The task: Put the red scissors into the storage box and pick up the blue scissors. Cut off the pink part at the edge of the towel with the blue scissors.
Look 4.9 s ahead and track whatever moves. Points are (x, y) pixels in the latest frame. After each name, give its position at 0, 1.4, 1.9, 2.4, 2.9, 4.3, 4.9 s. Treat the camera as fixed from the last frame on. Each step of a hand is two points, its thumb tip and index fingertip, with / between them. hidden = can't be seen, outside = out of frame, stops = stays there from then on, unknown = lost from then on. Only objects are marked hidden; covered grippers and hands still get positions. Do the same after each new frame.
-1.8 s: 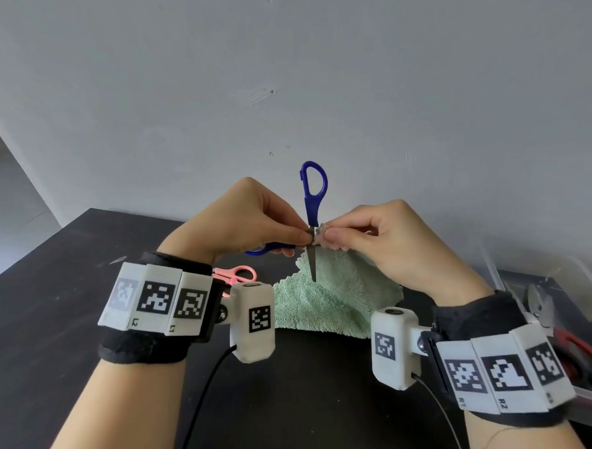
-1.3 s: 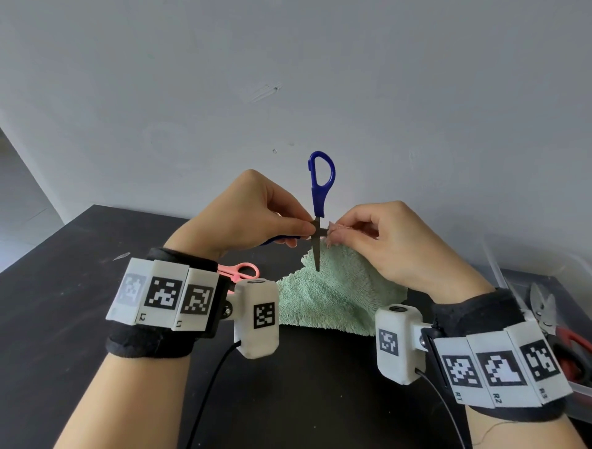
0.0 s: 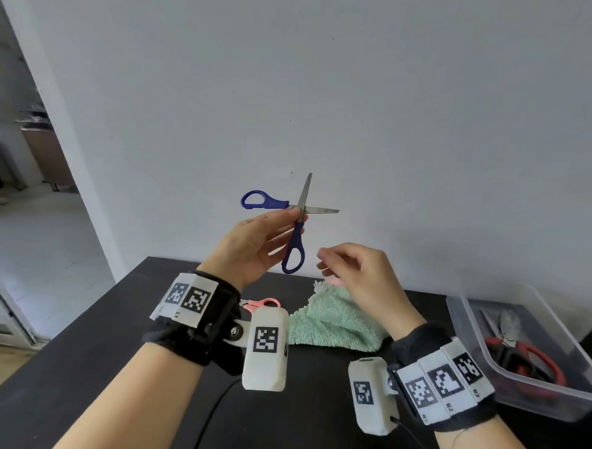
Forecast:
blue-handled scissors: (299, 210) (302, 248) (334, 259) (489, 294) (535, 336) hidden (486, 334)
left hand: (299, 212)/(304, 213) (282, 280)/(274, 274) (317, 285)/(318, 284) (445, 322)/(440, 327) (473, 331)/(469, 336) (303, 308)/(307, 314) (207, 301)/(214, 305)
right hand: (321, 251)/(318, 259) (308, 272)/(302, 262) (348, 281)/(346, 275) (527, 324)/(519, 316) (562, 359)/(565, 360) (368, 307)/(382, 313) (269, 307)/(270, 308)

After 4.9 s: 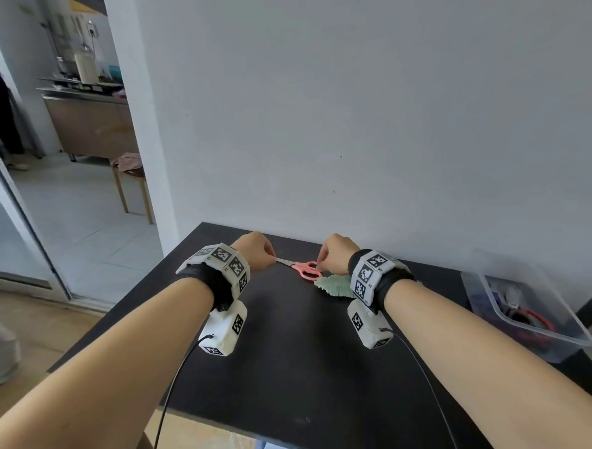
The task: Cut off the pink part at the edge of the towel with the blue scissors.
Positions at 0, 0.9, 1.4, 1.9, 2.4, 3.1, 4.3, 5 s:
pinkish-red scissors: (298, 267) (300, 261) (320, 242) (346, 247) (356, 240) (362, 235) (351, 227) (326, 222)
green and pink towel: (339, 285) (339, 285) (339, 285) (339, 285) (339, 285) (339, 285) (339, 285) (363, 283)
left hand: (272, 257)/(275, 261) (274, 262)/(278, 269) (327, 245)/(325, 255) (346, 264)/(347, 256) (358, 250)/(366, 245) (358, 242)/(358, 245) (350, 226)/(349, 226) (327, 223)/(324, 222)
right hand: (319, 266)/(318, 268) (307, 266)/(319, 275) (319, 244)/(329, 263) (355, 253)/(356, 246) (362, 258)/(353, 252) (376, 255)/(364, 255) (363, 255)/(356, 250) (370, 256)/(365, 254)

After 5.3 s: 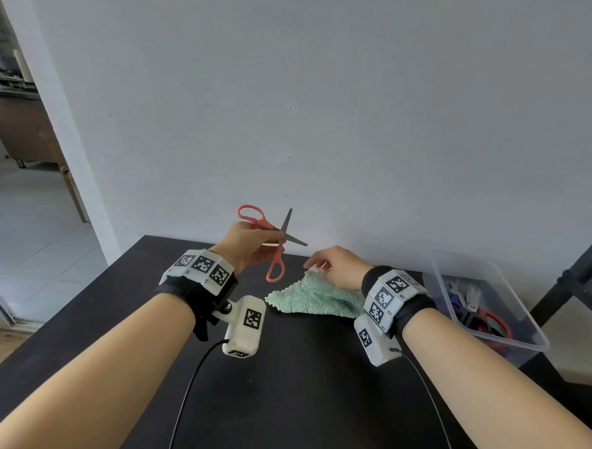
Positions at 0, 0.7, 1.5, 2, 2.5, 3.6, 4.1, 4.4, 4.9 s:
pinkish-red scissors: (280, 235) (296, 237) (315, 236) (324, 240) (327, 241) (329, 238) (332, 231) (302, 211) (328, 233)
green and pink towel: (316, 296) (325, 293) (336, 285) (334, 288) (335, 290) (334, 298) (338, 296) (341, 296) (337, 290)
left hand: (283, 237)/(281, 235) (298, 238)/(297, 237) (318, 238)/(318, 238) (325, 241)/(324, 243) (327, 243)/(325, 246) (328, 238)/(326, 241) (331, 229)/(331, 233) (303, 211)/(302, 212) (331, 235)/(327, 237)
right hand: (327, 270)/(306, 270) (331, 264)/(326, 262) (338, 233)/(342, 231) (340, 232)/(353, 230) (347, 240)/(359, 235) (333, 241)/(330, 243) (339, 238)/(336, 240) (354, 238)/(353, 236) (343, 230)/(341, 228)

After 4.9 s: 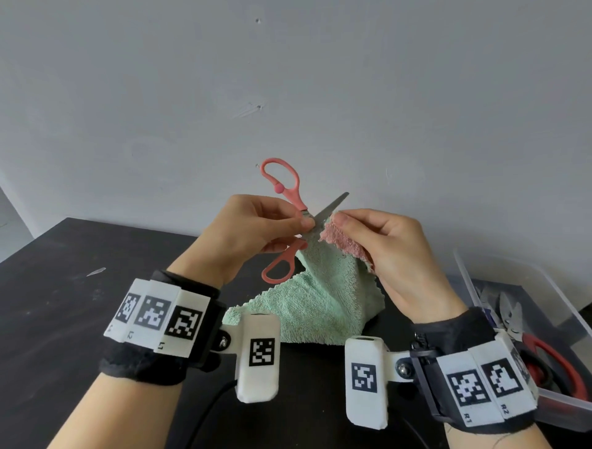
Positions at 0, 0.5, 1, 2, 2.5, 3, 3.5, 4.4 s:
pinkish-red scissors: (310, 222) (315, 222) (287, 196) (311, 192) (324, 204) (319, 206) (286, 190) (324, 201)
green and pink towel: (324, 296) (324, 301) (324, 305) (319, 285) (320, 296) (317, 298) (324, 282) (317, 294)
left hand: (314, 226)/(308, 227) (315, 218)/(315, 218) (289, 196)/(290, 195) (310, 197)/(313, 195) (322, 209)/(323, 207) (315, 210)/(315, 206) (282, 193)/(284, 191) (319, 208)/(325, 205)
right hand: (334, 217)/(331, 214) (321, 233)/(320, 223) (324, 246)/(328, 236) (352, 204)/(338, 196) (336, 213)/(326, 213) (336, 212)/(323, 214) (373, 199)/(362, 206) (337, 211)/(330, 210)

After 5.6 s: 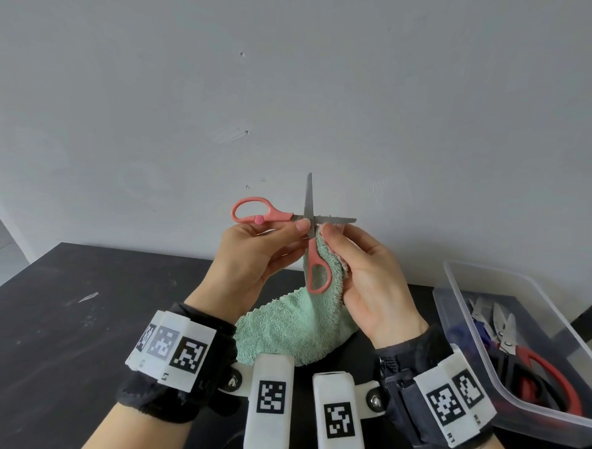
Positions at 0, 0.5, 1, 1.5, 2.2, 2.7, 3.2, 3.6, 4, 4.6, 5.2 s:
pinkish-red scissors: (308, 220) (302, 220) (287, 232) (297, 237) (259, 212) (288, 280) (287, 279) (286, 277) (276, 271) (280, 248) (287, 251)
green and pink towel: (308, 315) (311, 309) (315, 309) (312, 318) (315, 319) (309, 323) (309, 339) (307, 338) (310, 327) (301, 318) (298, 323)
left hand: (305, 227)/(307, 226) (298, 221)/(296, 219) (288, 234)/(288, 236) (297, 240)/(298, 239) (259, 213)/(259, 213) (290, 275)/(291, 276) (292, 276)/(291, 274) (285, 273)/(286, 273) (273, 269)/(273, 268) (283, 248)/(279, 249) (287, 255)/(281, 255)
right hand: (324, 233)/(320, 227) (356, 219)/(338, 223) (345, 222)/(342, 223) (312, 245)/(305, 249) (323, 257)/(321, 263) (316, 250)/(315, 251) (291, 280)/(294, 287) (295, 277)/(298, 289) (314, 267)/(315, 279) (321, 236)/(312, 241) (299, 253)/(292, 249)

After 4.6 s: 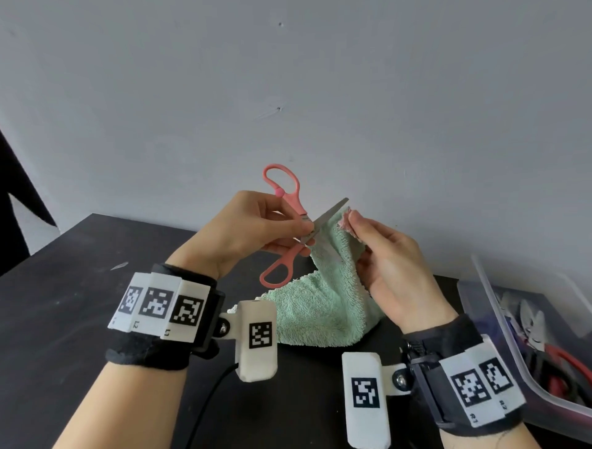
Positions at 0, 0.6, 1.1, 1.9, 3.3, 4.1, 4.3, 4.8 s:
pinkish-red scissors: (310, 228) (315, 231) (316, 239) (308, 219) (329, 232) (315, 219) (320, 220) (315, 242)
green and pink towel: (328, 298) (325, 302) (330, 302) (344, 289) (333, 305) (330, 303) (333, 304) (339, 296)
left hand: (314, 227)/(309, 229) (316, 235)/(309, 235) (314, 240)/(308, 241) (301, 225)/(305, 220) (324, 238)/(323, 220) (315, 222)/(308, 223) (318, 223)/(314, 226) (316, 244)/(316, 243)
right hand: (353, 218)/(343, 223) (330, 233)/(322, 229) (345, 225)/(332, 234) (386, 210)/(373, 214) (335, 239)/(334, 236) (338, 239)/(337, 242) (343, 239)/(343, 243) (368, 223)/(363, 225)

